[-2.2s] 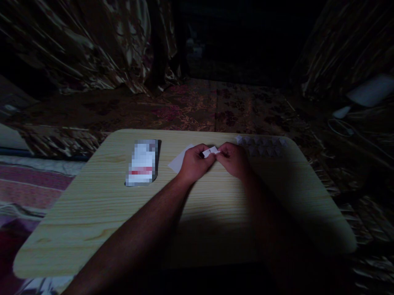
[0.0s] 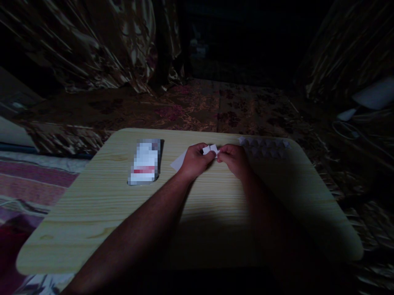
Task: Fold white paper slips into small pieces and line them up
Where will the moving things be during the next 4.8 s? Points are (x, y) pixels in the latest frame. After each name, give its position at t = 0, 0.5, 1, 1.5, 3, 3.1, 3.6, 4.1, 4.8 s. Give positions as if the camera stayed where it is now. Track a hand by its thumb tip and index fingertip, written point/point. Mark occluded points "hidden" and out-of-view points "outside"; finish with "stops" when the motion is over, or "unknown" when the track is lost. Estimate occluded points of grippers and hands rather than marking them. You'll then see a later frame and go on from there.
left hand: (216, 153)/(212, 155) (216, 153)/(212, 155) (217, 153)/(212, 155) (216, 154)/(211, 156) (215, 154)/(211, 155) (214, 155)/(211, 156) (216, 156)/(212, 157) (207, 151)/(210, 147) (213, 150)/(207, 143)
right hand: (218, 155)/(217, 155) (219, 156)/(218, 156) (218, 155)/(218, 155) (218, 155)/(218, 156) (217, 155)/(218, 157) (217, 155)/(217, 157) (217, 155)/(218, 158) (220, 154)/(220, 156) (221, 151)/(223, 148)

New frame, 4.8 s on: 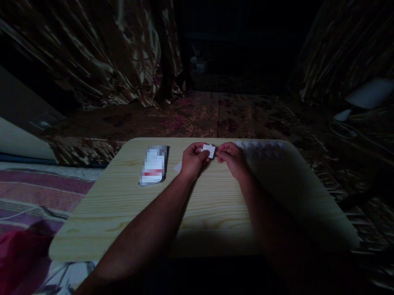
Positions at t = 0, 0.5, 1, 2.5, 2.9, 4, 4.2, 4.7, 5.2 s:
left hand: (211, 152)/(207, 146) (213, 154)/(210, 152) (215, 156)/(211, 159) stops
right hand: (218, 153)/(220, 150) (215, 153)/(217, 150) (217, 152)/(217, 153) (214, 156)/(210, 159) (213, 157)/(210, 160) (215, 156)/(214, 158) stops

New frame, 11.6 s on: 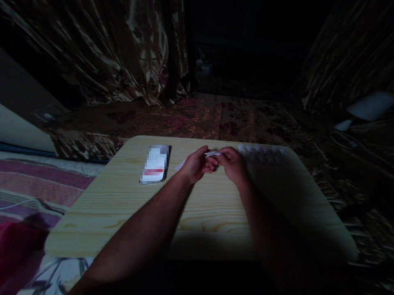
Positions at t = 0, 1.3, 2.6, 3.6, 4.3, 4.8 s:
left hand: (209, 148)/(216, 155) (211, 156)/(211, 150) (215, 157)/(213, 151) (214, 158)/(213, 155) (216, 158)/(212, 151) (217, 157)/(212, 151)

